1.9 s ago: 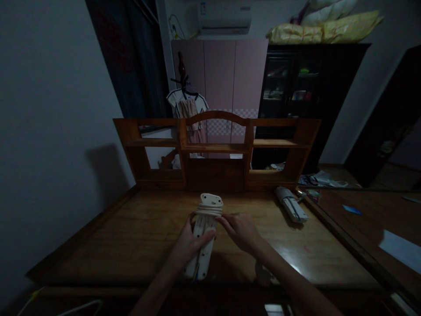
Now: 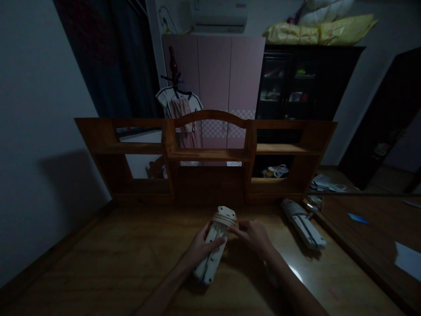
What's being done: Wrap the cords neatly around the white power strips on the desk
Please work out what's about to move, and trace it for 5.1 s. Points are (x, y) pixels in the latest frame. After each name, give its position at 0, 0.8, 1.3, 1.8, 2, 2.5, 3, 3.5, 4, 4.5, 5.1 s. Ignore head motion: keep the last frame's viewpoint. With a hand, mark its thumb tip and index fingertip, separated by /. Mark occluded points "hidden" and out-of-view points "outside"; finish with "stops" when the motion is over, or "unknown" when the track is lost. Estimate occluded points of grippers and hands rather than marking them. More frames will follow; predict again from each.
white power strip with cord: (215, 243) (215, 249) (213, 251) (213, 247) (214, 248) (216, 252) (216, 252) (219, 253) (218, 252) (223, 255) (222, 255)
left hand: (222, 236)/(220, 225) (213, 225)/(211, 220) unknown
right hand: (230, 228)/(241, 235) (228, 230)/(240, 237) (228, 231)/(240, 236) (228, 231)/(233, 212) (230, 234)/(233, 209) (229, 241)/(231, 211) (229, 239)/(230, 212) (236, 228)/(232, 209) (233, 228)/(229, 209) (237, 225)/(230, 207) (236, 218)/(224, 214)

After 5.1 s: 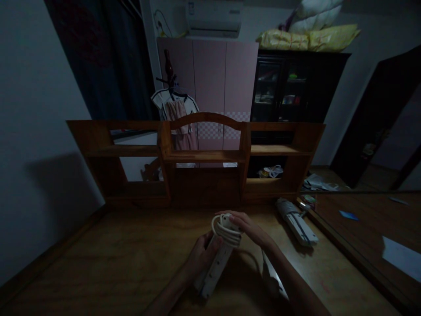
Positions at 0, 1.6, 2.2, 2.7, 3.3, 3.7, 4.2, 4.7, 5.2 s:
white power strip with cord: (218, 255) (215, 256) (215, 251) (214, 247) (201, 231) (200, 228) (202, 228) (203, 232) (200, 230)
left hand: (221, 237)/(225, 234) (212, 231)/(225, 243) (226, 253)/(218, 226) (223, 250)/(210, 219) (207, 232)/(194, 208) (206, 231)/(192, 207) (206, 233)/(207, 211) (209, 235)/(205, 213) (204, 231)/(197, 210)
right hand: (231, 217)/(219, 214) (223, 241)/(221, 229) (223, 239)/(224, 229) (221, 236)/(220, 229) (227, 230)/(223, 225) (227, 230)/(222, 230) (222, 237)/(223, 241) (225, 241)/(219, 233) (224, 235)/(216, 234)

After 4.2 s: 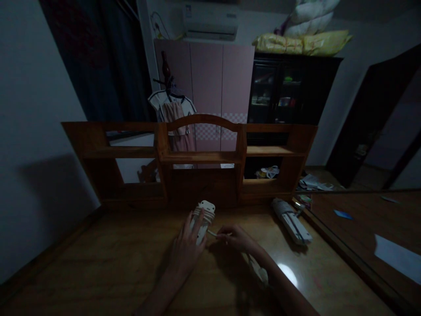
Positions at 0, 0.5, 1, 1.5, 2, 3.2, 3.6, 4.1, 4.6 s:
white power strip with cord: (198, 229) (200, 233) (196, 230) (202, 235) (202, 233) (215, 254) (220, 250) (225, 251) (212, 235)
left hand: (203, 233)/(204, 212) (205, 236)/(201, 214) (200, 232)/(193, 211) (207, 237)/(196, 216) (204, 238)/(200, 213) unknown
right hand: (218, 237)/(219, 241) (221, 241)/(216, 233) (219, 235)/(212, 234) (218, 228)/(224, 232) (221, 226)/(219, 228) (213, 234)/(217, 237) (222, 226)/(225, 231) (226, 221)/(229, 225) (230, 231)/(224, 230)

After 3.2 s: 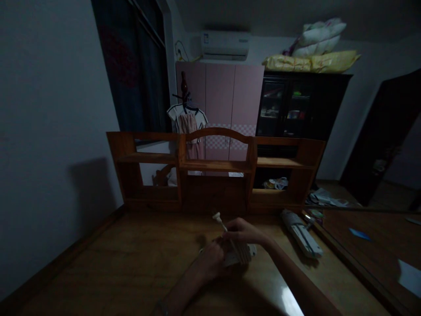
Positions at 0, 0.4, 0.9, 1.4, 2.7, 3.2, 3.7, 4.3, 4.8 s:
white power strip with cord: (228, 255) (231, 253) (236, 254) (224, 237) (229, 244) (245, 268) (242, 269) stops
right hand: (226, 236)/(230, 240) (233, 231)/(236, 236) (238, 226)/(240, 230) (242, 235)/(235, 234) (237, 239)/(234, 232) (242, 240)/(246, 251) (241, 241)/(241, 249) (241, 244)/(246, 257) (242, 245)/(249, 257)

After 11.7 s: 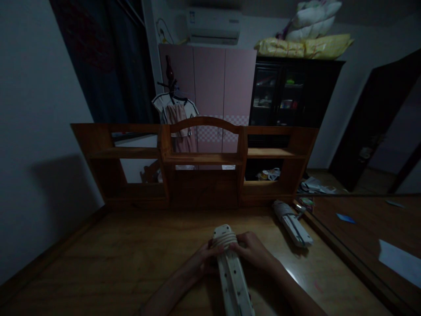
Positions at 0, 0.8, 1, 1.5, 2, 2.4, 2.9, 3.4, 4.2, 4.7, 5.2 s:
right hand: (230, 245)/(236, 252) (231, 244)/(236, 252) (231, 244)/(237, 253) (231, 244)/(235, 252) (230, 245)/(235, 251) (231, 242)/(230, 243) (232, 242)/(228, 241) (231, 242)/(229, 242) (232, 242)/(230, 244) (233, 240)/(230, 233) (235, 236)/(232, 240)

